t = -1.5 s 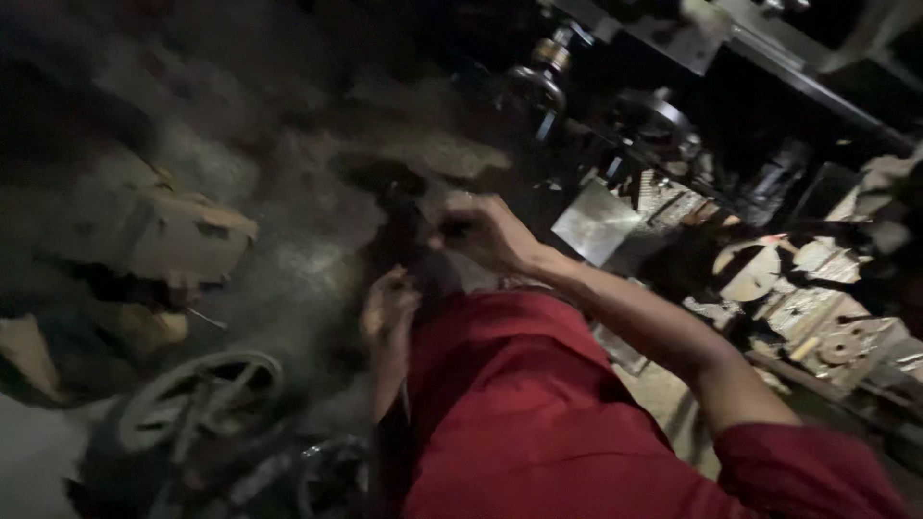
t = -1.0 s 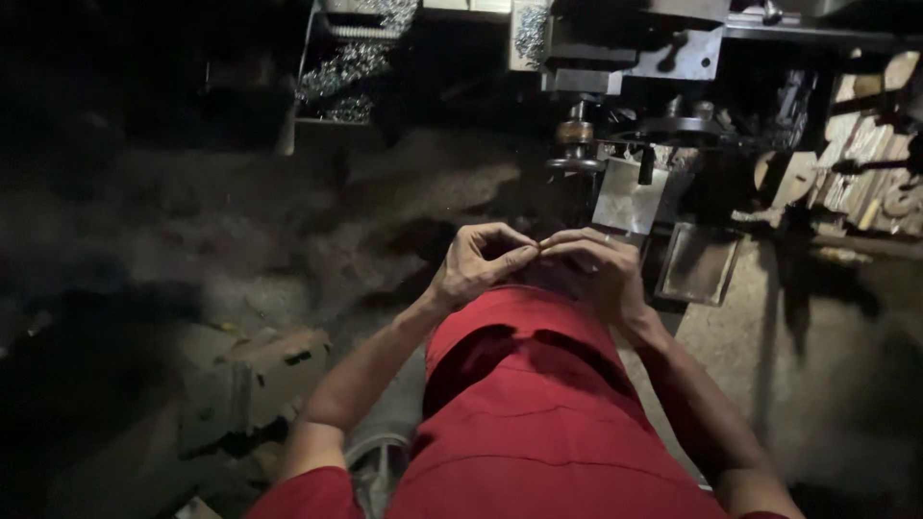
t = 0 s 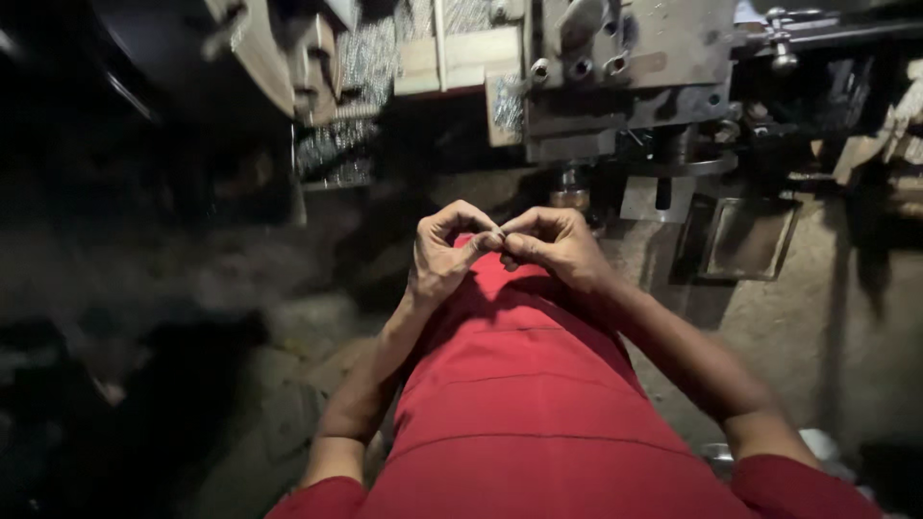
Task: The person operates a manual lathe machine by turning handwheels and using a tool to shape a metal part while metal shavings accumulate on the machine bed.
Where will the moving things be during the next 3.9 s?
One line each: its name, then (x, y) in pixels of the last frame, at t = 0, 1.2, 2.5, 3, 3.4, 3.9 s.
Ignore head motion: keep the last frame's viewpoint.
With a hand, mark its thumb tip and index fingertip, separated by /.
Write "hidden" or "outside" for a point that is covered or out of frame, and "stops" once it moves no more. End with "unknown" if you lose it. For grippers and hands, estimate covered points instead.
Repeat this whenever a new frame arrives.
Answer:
small cutting insert: (500, 235) (438, 3) stops
left hand: (500, 239)/(492, 234) (432, 11)/outside (431, 33)/outside (432, 22)/outside (431, 23)/outside (429, 30)/outside
right hand: (511, 240)/(501, 239) (550, 106)/(548, 86) outside outside (441, 3)/outside (446, 6)/outside

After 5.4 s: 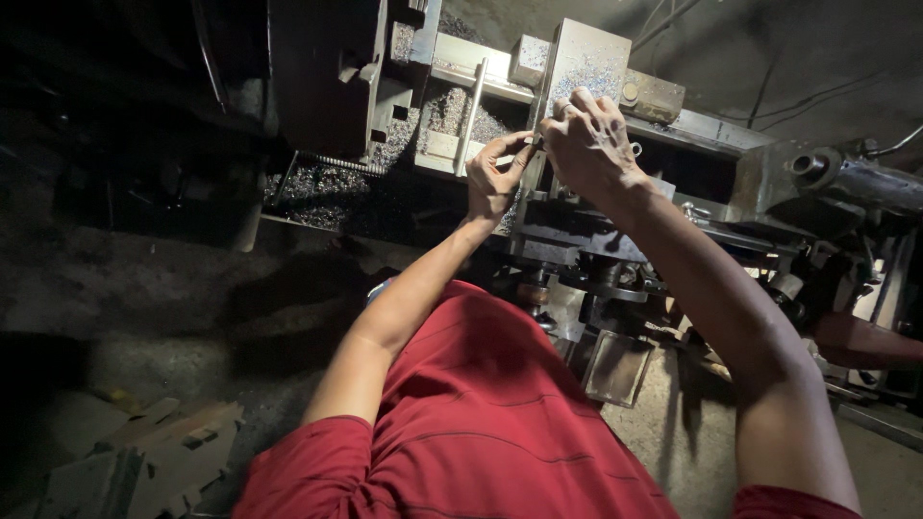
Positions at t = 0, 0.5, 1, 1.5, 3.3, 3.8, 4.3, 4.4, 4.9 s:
right hand: (547, 140)/(548, 134) (549, 144)/(550, 131) (549, 144)/(553, 131) (546, 147)/(547, 132) (810, 340)/(813, 341) (719, 296)/(721, 291) (710, 269)/(702, 270) (704, 269)/(697, 273) (751, 288)/(759, 278)

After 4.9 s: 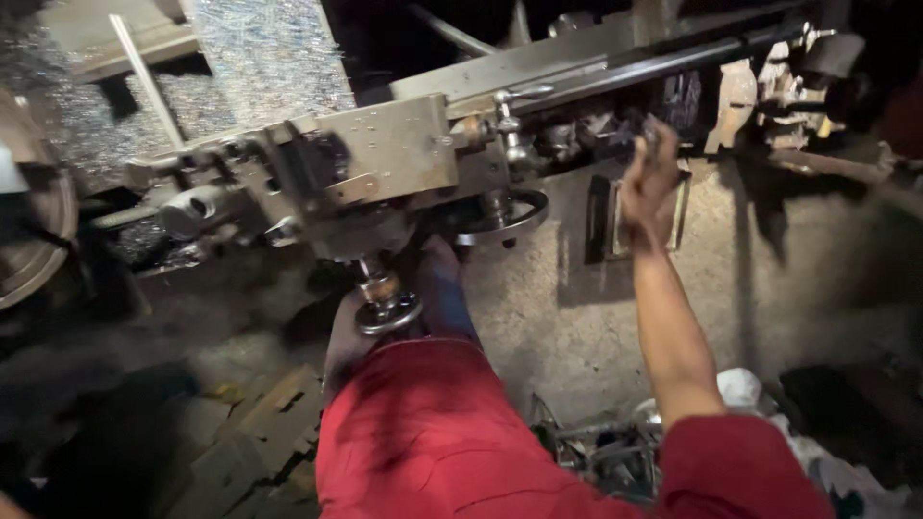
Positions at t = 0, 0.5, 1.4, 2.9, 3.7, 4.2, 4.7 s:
long steel wrench: (645, 133) (582, 284) (68, 488) (74, 405) (21, 315) outside outside
left hand: (53, 187)/(47, 170) outside outside/(137, 495) (91, 425)/(74, 406) outside outside outside
right hand: (643, 157)/(655, 133) (613, 288)/(667, 285) (19, 480)/outside (36, 385)/(44, 360) (43, 383)/(69, 367) (37, 392)/(61, 377) (61, 382)/(89, 363)

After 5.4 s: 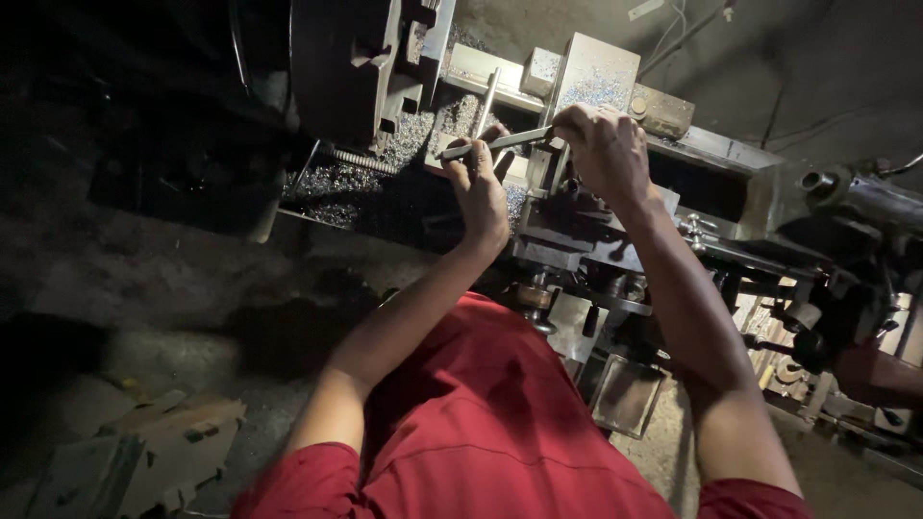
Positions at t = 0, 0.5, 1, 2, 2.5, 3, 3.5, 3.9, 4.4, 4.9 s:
long steel wrench: (502, 143) (498, 122) (499, 120) (513, 120) (549, 260) (713, 448) (698, 337) (701, 302) hidden hidden
shiny metal rod: (487, 104) (487, 104) (487, 104) (487, 104) (487, 104) (487, 104) (576, 123) (585, 110) (906, 282) (760, 293)
left hand: (479, 144)/(472, 138) (480, 101)/(466, 104) (477, 99)/(472, 116) (481, 95)/(476, 96) (532, 249)/(525, 242) (494, 265)/(499, 253) (532, 161)/(531, 143) (541, 163)/(539, 161) (709, 325)/(713, 307) (542, 329)/(535, 323)
right hand: (556, 125)/(556, 123) (553, 127)/(555, 122) (552, 125)/(558, 118) (557, 132)/(563, 134) (550, 265)/(549, 242) (721, 433)/(710, 428) (689, 334)/(686, 329) (694, 300)/(701, 297) (761, 325)/(732, 307) (711, 298)/(704, 299)

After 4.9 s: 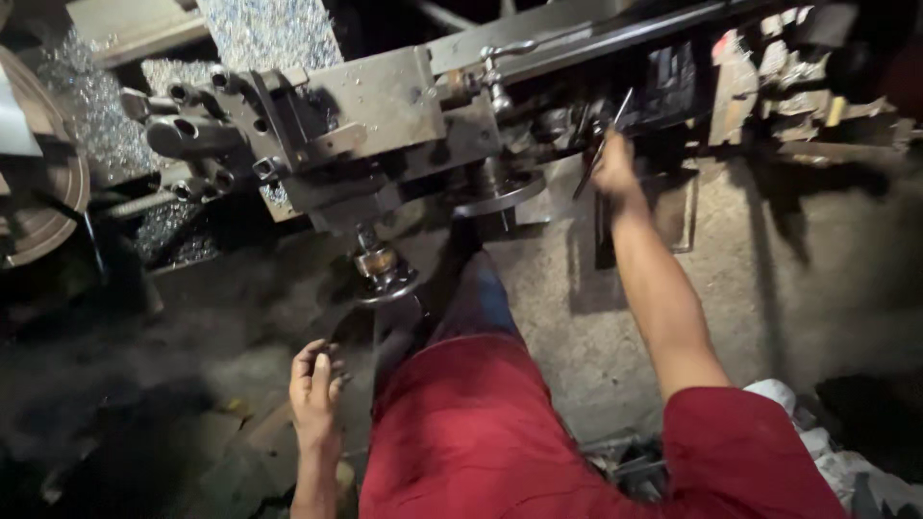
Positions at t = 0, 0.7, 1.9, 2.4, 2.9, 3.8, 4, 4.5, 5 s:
small handwheel with brass dial: (387, 284) (387, 284) (387, 284) (342, 334) (355, 321) (358, 303) (363, 306) (338, 311) (353, 313)
large steel handwheel: (498, 193) (498, 193) (498, 193) (433, 256) (448, 234) (441, 202) (412, 212) stops
left hand: (322, 357)/(326, 342) (334, 329)/(353, 307) (298, 400)/(296, 380) (298, 379)/(271, 359) (323, 365)/(331, 354) (326, 336)/(330, 323) (320, 325)/(322, 318) (317, 328)/(327, 325) (332, 343)/(328, 341)
right hand: (610, 115)/(600, 122) (545, 138)/(550, 106) (459, 252)/(446, 239) (376, 288)/(393, 267) (393, 274)/(398, 257) (414, 242)/(427, 235) (421, 266)/(445, 261) (389, 274)/(379, 264) (437, 224)/(435, 192)

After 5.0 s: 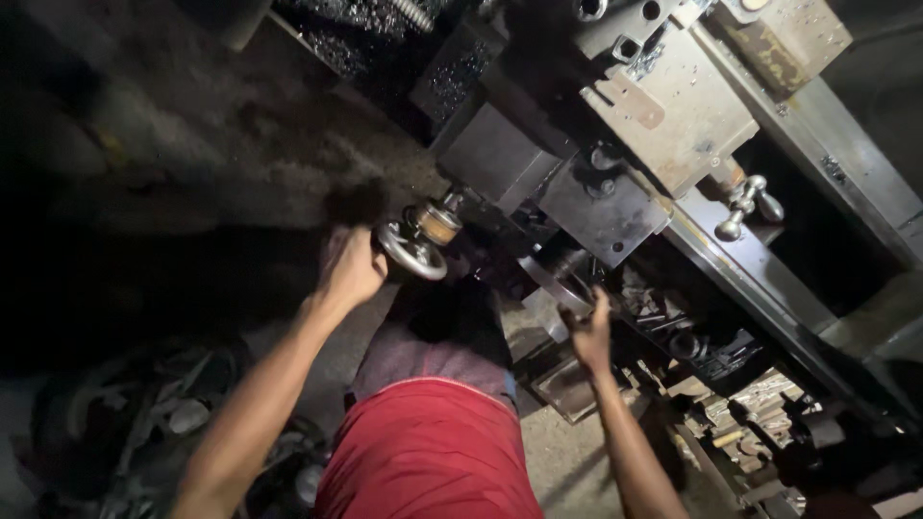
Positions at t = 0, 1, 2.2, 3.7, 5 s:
left hand: (409, 284)/(403, 273) (403, 267)/(412, 263) (427, 284)/(452, 255) (437, 279)/(447, 276) outside
right hand: (564, 307)/(586, 286) (575, 310)/(580, 285) (568, 300)/(577, 277) (588, 303)/(595, 281) (567, 295)/(574, 274)

